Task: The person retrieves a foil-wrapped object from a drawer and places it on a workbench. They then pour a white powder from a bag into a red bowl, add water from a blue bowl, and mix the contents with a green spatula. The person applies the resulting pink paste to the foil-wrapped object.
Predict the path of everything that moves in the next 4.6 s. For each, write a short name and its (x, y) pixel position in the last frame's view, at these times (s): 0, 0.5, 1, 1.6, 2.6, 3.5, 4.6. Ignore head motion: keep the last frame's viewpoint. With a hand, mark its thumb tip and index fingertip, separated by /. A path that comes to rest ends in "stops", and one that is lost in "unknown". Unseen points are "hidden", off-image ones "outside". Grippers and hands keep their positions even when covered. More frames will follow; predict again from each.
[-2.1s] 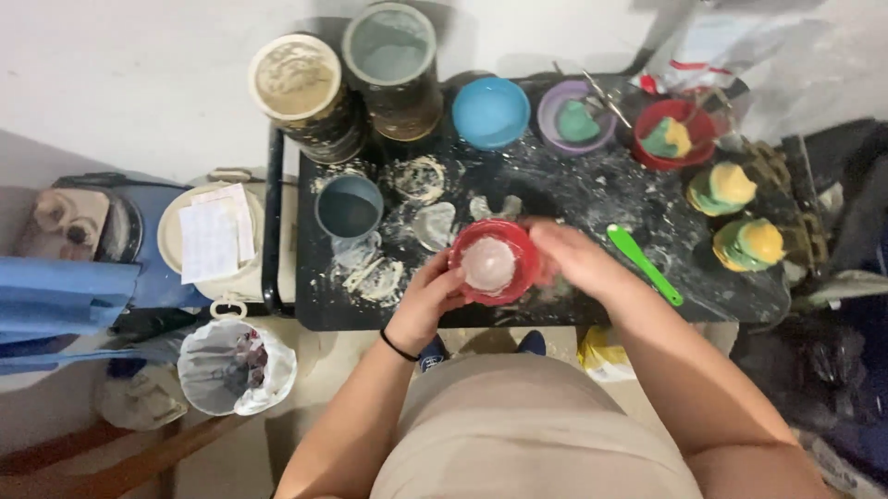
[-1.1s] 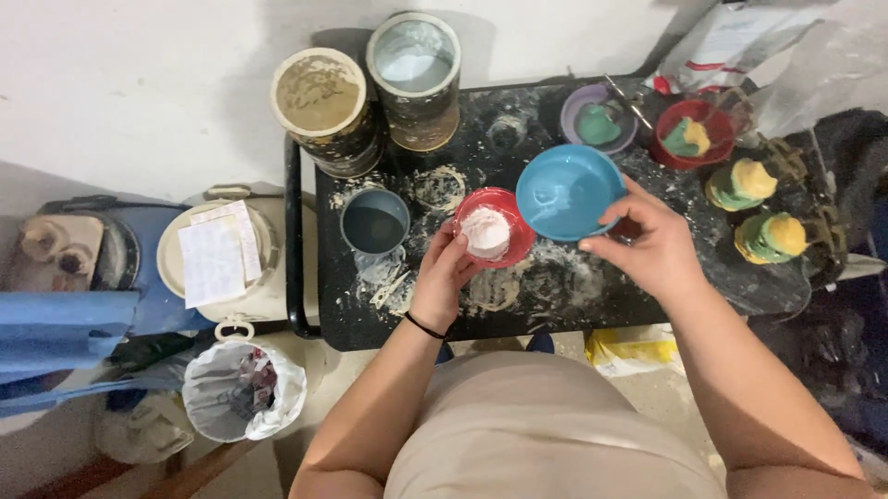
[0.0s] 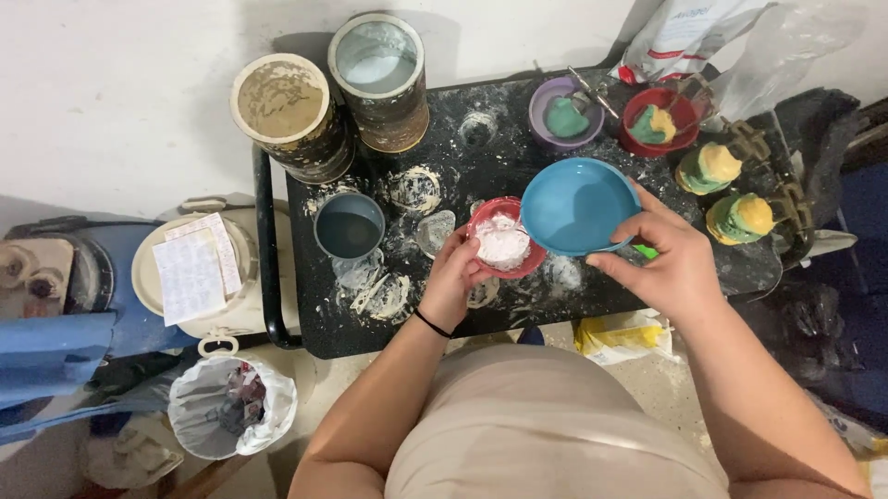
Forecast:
red mixing bowl: (505, 238) (501, 238) (481, 260) (452, 286) (555, 247) (544, 244) (541, 248)
blue water bowl: (580, 207) (574, 205) (524, 158) (482, 113) stops
green spatula: (645, 251) (645, 251) (645, 251) (645, 251) (608, 243) (568, 254) (556, 238)
left hand: (477, 239)/(476, 227) (469, 240)/(470, 228) (444, 255)/(447, 244) (413, 293)/(421, 270) (528, 221)/(545, 203) (507, 213)/(544, 212) (508, 216)/(540, 215)
right hand: (591, 257)/(616, 236) (590, 252)/(612, 232) (538, 198)/(561, 182) (483, 145)/(490, 142) (648, 254)/(634, 236) (592, 247)/(599, 264) (579, 227)/(582, 240)

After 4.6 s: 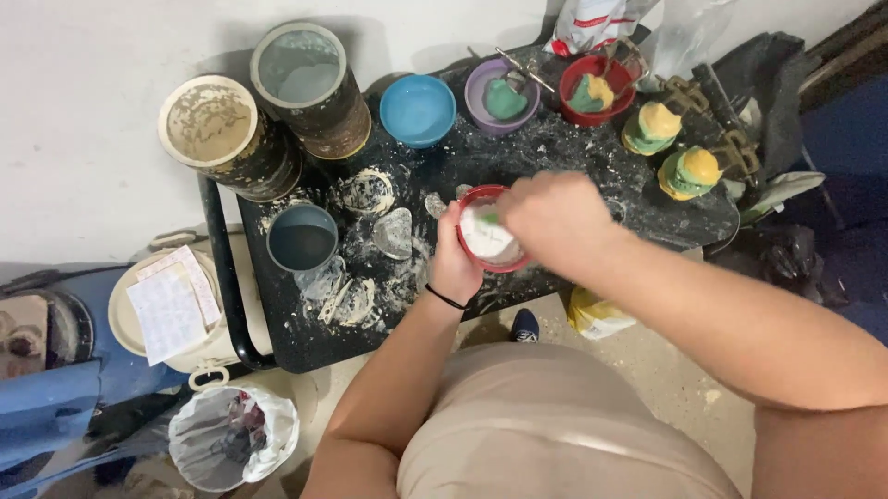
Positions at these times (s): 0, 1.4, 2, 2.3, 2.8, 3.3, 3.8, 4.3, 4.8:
red mixing bowl: (494, 229) (488, 229) (491, 234) (492, 231) (506, 235) (510, 220) (525, 242) (487, 221) (486, 222)
green spatula: (495, 216) (506, 222) (495, 215) (491, 231) (514, 212) (522, 204) (528, 200) (506, 247) (499, 274)
left hand: (456, 202)/(489, 197) (447, 198)/(485, 199) (459, 200)/(490, 203) (465, 201)/(490, 201) (492, 206)/(500, 190) (491, 202)/(497, 180) (520, 211)/(520, 198) (472, 205)/(464, 181) (475, 208)/(462, 181)
right hand: (520, 202)/(525, 215) (540, 209)/(542, 220) (517, 204)/(525, 215) (514, 225)/(523, 231) (530, 210)/(544, 212) (544, 206)/(554, 214) (544, 192)/(542, 188) (507, 240)/(517, 262) (500, 295)/(486, 267)

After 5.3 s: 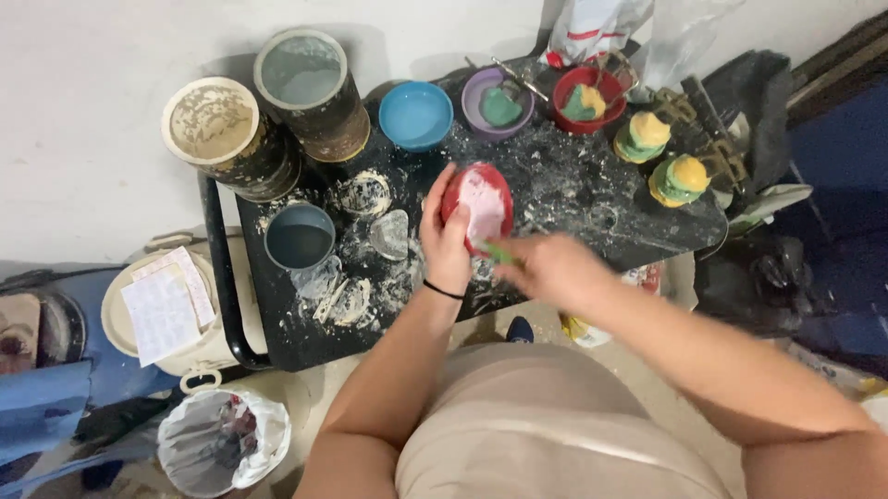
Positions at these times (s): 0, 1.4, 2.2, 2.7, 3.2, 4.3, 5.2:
red mixing bowl: (479, 208) (485, 223) (491, 217) (491, 219) (516, 213) (495, 213) (496, 221)
green spatula: (501, 255) (500, 264) (535, 209) (540, 202) (551, 195) (501, 239) (541, 213)
left hand: (469, 206)/(453, 169) (459, 221)/(459, 183) (478, 198)/(475, 170) (496, 218)/(487, 182) (505, 249)/(496, 176) (489, 195)/(470, 179) (498, 221)/(492, 185)
right hand: (492, 281)/(492, 253) (508, 271)/(499, 276) (551, 219)/(525, 200) (538, 216)/(542, 201) (581, 199)/(565, 180) (519, 272)/(506, 241) (543, 221)/(544, 213)

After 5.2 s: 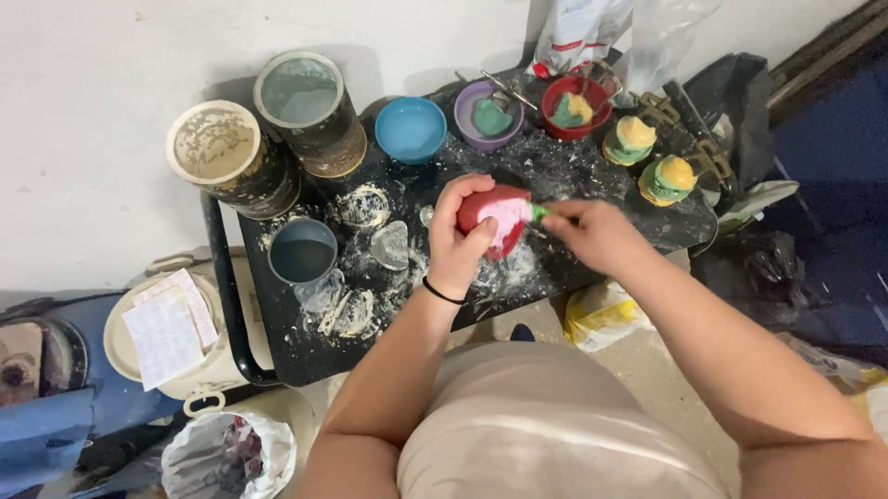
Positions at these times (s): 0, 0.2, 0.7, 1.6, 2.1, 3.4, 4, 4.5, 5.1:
red mixing bowl: (495, 220) (509, 220) (523, 222) (522, 218) (526, 211) (563, 224) (559, 216) (551, 214) (552, 209)
green spatula: (538, 212) (540, 184) (546, 182) (547, 224) (551, 233) (584, 192) (548, 209) (548, 204) (540, 225)
left hand: (497, 220)/(489, 186) (518, 214)/(508, 176) (528, 210)/(502, 187) (479, 189)/(488, 190) (492, 190)/(493, 181) (533, 214)/(522, 187) (517, 196)/(531, 171) (524, 197)/(529, 169) (520, 190)/(525, 161)
right hand: (541, 220)/(541, 212) (571, 186)/(553, 167) (571, 180)/(556, 162) (577, 232)/(555, 218) (569, 237)/(562, 238) (612, 197)/(599, 187) (577, 232)/(575, 223) (579, 224)/(573, 213) (569, 244)/(565, 237)

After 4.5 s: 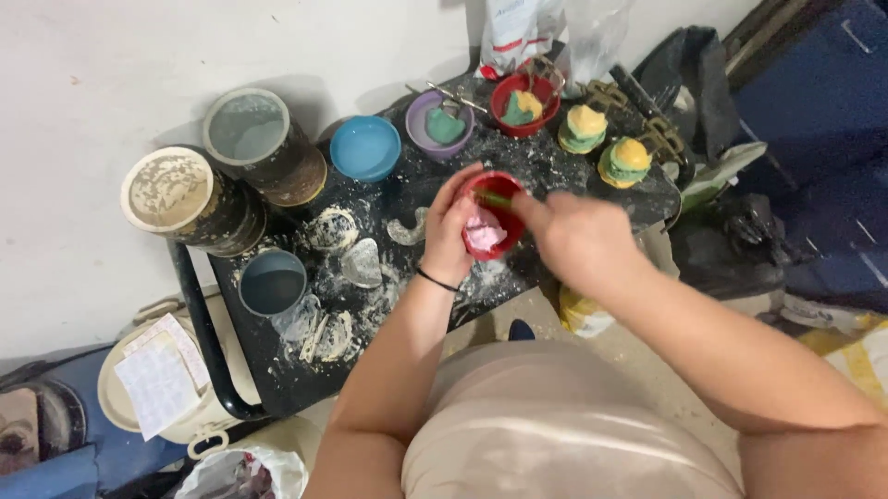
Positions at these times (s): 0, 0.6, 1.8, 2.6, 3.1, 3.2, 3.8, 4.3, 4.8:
red mixing bowl: (490, 215) (490, 210) (506, 240) (495, 237) stops
green spatula: (501, 202) (497, 224) (568, 240) (552, 222) (546, 230) (546, 232) (501, 214) (519, 228) (527, 221)
foil-wrapped dental tray: (361, 263) (361, 263) (361, 263) (361, 263) (371, 260) (371, 255) (471, 227) (441, 211) (460, 237)
left hand: (478, 199)/(481, 170) (473, 192)/(475, 163) (480, 222)/(492, 209) (466, 258)/(459, 219) (377, 290)/(362, 239) (378, 286)/(359, 235) (508, 265)/(464, 188) (479, 252)/(430, 180) (488, 284)/(457, 199)
right hand: (533, 218)/(527, 208) (527, 240)/(523, 232) (575, 242)/(567, 253) (558, 229)/(565, 242) (554, 236)/(545, 241) (554, 236)/(545, 243) (522, 237)/(513, 208) (541, 246)/(529, 222) (551, 231)/(534, 209)

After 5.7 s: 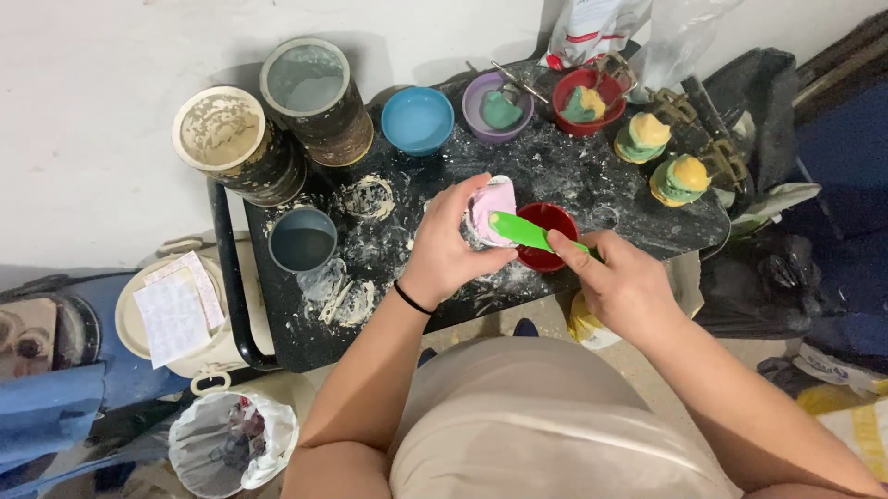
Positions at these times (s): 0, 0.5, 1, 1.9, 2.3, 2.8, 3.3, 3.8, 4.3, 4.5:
green spatula: (538, 237) (544, 206) (542, 207) (534, 235) (553, 203) (548, 236) stops
foil-wrapped dental tray: (490, 213) (508, 221) (502, 206) (482, 196) (515, 203) (446, 192) (432, 220) (420, 231) (411, 238) (410, 241)
green dental cast on metal articulator: (499, 109) (499, 109) (499, 109) (499, 109) (499, 109) (499, 109) (499, 109) (498, 97) (494, 72) (508, 81)
left hand: (516, 257)/(485, 176) (526, 258)/(512, 188) (519, 244)/(506, 178) (499, 223)/(482, 176) (542, 237)/(512, 182) (475, 211)/(437, 173) (461, 248)/(419, 199) (452, 257)/(406, 215) (437, 263)/(400, 217) (439, 266)/(400, 220)
right hand: (588, 263)/(554, 237) (562, 244)/(557, 208) (553, 247)/(554, 211) (559, 262)/(552, 235) (558, 244)/(559, 203) (572, 253)/(559, 234) (533, 124)/(559, 122) (511, 80)/(522, 71) (490, 51)/(492, 42) (475, 58)/(493, 57)

